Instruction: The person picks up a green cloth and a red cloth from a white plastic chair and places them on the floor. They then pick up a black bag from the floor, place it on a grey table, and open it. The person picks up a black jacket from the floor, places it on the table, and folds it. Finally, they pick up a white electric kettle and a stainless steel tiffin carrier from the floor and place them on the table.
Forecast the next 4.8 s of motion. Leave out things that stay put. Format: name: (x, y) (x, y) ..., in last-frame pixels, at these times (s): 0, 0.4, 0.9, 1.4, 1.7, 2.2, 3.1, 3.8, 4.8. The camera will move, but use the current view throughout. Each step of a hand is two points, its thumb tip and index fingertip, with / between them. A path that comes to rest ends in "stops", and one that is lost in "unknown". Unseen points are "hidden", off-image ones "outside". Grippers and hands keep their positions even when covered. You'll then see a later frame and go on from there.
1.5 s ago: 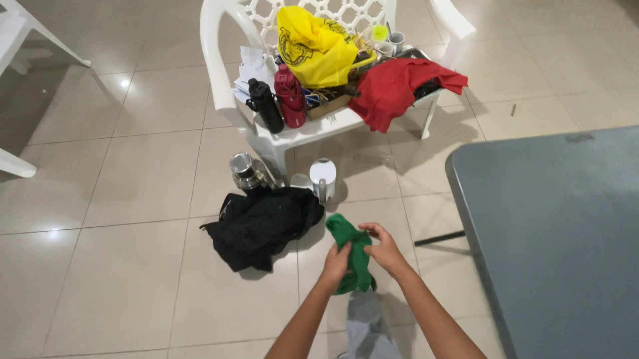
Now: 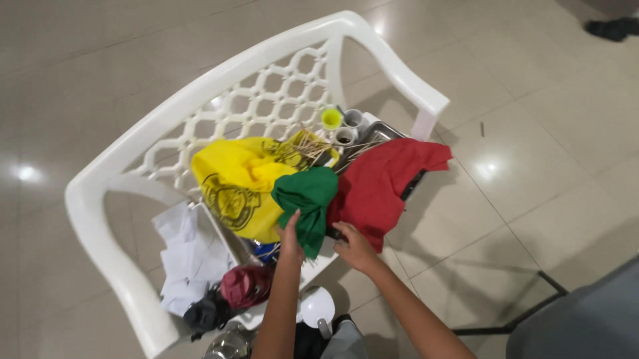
green cloth: (308, 202) (316, 218) (272, 183) stops
short wooden stick: (482, 129) (482, 129) (482, 129) (482, 129) (482, 129) (482, 129) (417, 180) (474, 173) (520, 226)
left hand: (298, 213)/(278, 223) (353, 200)/(333, 204) (415, 164)/(404, 153) (452, 131)/(444, 127) (465, 122)/(456, 120) (467, 123)/(456, 122) (440, 171)/(432, 173) (506, 155)/(501, 161) (558, 208)/(554, 212)
right hand: (334, 244)/(336, 221) (376, 212)/(376, 201) (440, 167)/(443, 159) (473, 131)/(476, 128) (486, 118)/(487, 115) (484, 123)/(486, 120) (446, 168)/(450, 162) (519, 153)/(520, 152) (560, 232)/(561, 230)

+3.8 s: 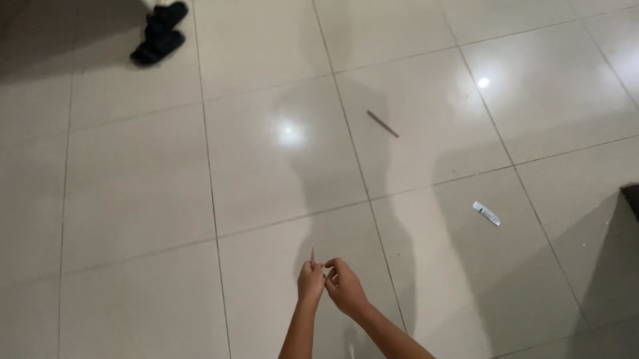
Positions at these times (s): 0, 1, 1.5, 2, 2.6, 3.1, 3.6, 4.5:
short wooden stick: (313, 257) (491, 303) (523, 340) outside outside outside outside hidden
long wooden stick: (382, 124) (382, 124) (486, 320) outside outside outside outside hidden
left hand: (318, 262)/(321, 266) (440, 300)/(439, 304) (489, 335)/(485, 348) outside outside outside outside outside
right hand: (327, 277)/(328, 266) (466, 312)/(462, 300) outside outside outside outside outside outside

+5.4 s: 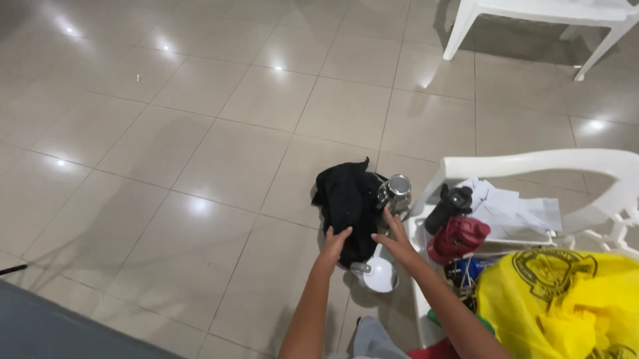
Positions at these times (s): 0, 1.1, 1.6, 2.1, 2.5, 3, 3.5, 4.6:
slim black waist bag: (345, 213) (345, 213) (336, 206) (326, 214) (305, 213) (254, 245) (94, 297) outside
left hand: (351, 228)/(329, 227) (346, 159)/(343, 163) (328, 192)/(334, 183) (317, 199)/(323, 194) (303, 187)/(312, 187) (256, 211)/(275, 219) (93, 281)/(108, 300) outside
right hand: (373, 238)/(386, 208) (362, 180)/(378, 179) (341, 212)/(357, 211) (331, 216)/(338, 217) (307, 215)/(315, 219) (223, 244)/(226, 257) (34, 287)/(21, 306) outside

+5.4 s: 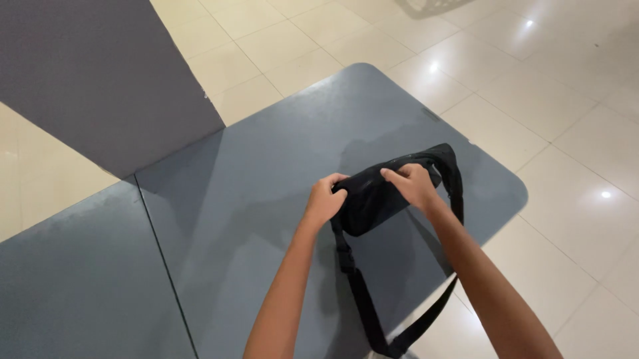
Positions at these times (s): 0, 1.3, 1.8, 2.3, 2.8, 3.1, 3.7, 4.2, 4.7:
slim black waist bag: (387, 189) (383, 120) (386, 126) (396, 141) (416, 158) (429, 151) (413, 162) (408, 147) (414, 163)
left hand: (341, 191)/(348, 177) (350, 163)/(346, 127) (425, 208)/(410, 176) (407, 225)/(400, 220) (342, 266)/(339, 265) (355, 78)/(353, 75) (358, 172)/(367, 135) (340, 149)/(343, 145) (366, 153)/(351, 139)
right hand: (384, 172)/(390, 180) (410, 153)/(404, 111) (430, 142)/(434, 145) (450, 174)/(448, 180) (497, 156)/(488, 168) (489, 157)/(487, 160) (445, 187)/(439, 150) (454, 138)/(445, 126) (442, 163)/(455, 126)

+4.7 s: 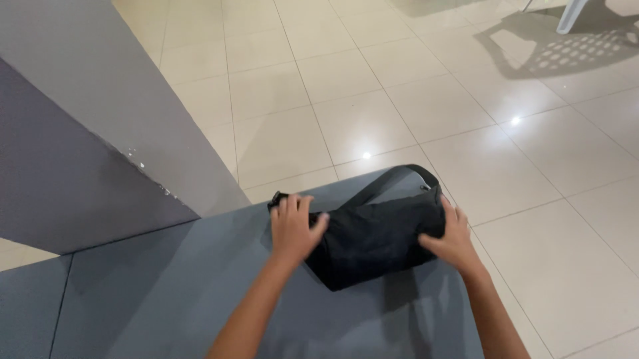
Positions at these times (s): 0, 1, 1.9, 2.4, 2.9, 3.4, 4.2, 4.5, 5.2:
slim black waist bag: (377, 239) (368, 203) stops
left hand: (326, 217)/(311, 199) (341, 289)/(323, 233) outside outside outside outside outside outside outside
right hand: (423, 237)/(444, 196) (351, 276)/(366, 229) outside outside outside outside outside outside outside

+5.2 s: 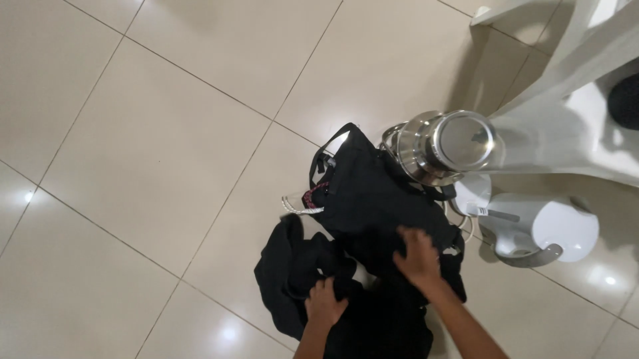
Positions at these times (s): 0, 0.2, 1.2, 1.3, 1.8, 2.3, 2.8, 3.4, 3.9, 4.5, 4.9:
black garment: (305, 284) (299, 299) (299, 299) (299, 299) (299, 299) (299, 299) (299, 299) (299, 299) hidden hidden hidden
rounded black bag with zipper cords: (377, 219) (378, 224) (410, 271) (418, 281) outside outside hidden hidden hidden hidden hidden
left hand: (348, 300)/(332, 276) (358, 257)/(344, 239) (390, 293)/(359, 285) (390, 314)/(383, 306) outside unknown
right hand: (394, 256)/(399, 229) (409, 251)/(420, 213) outside/(439, 321) outside/(443, 334) outside outside unknown

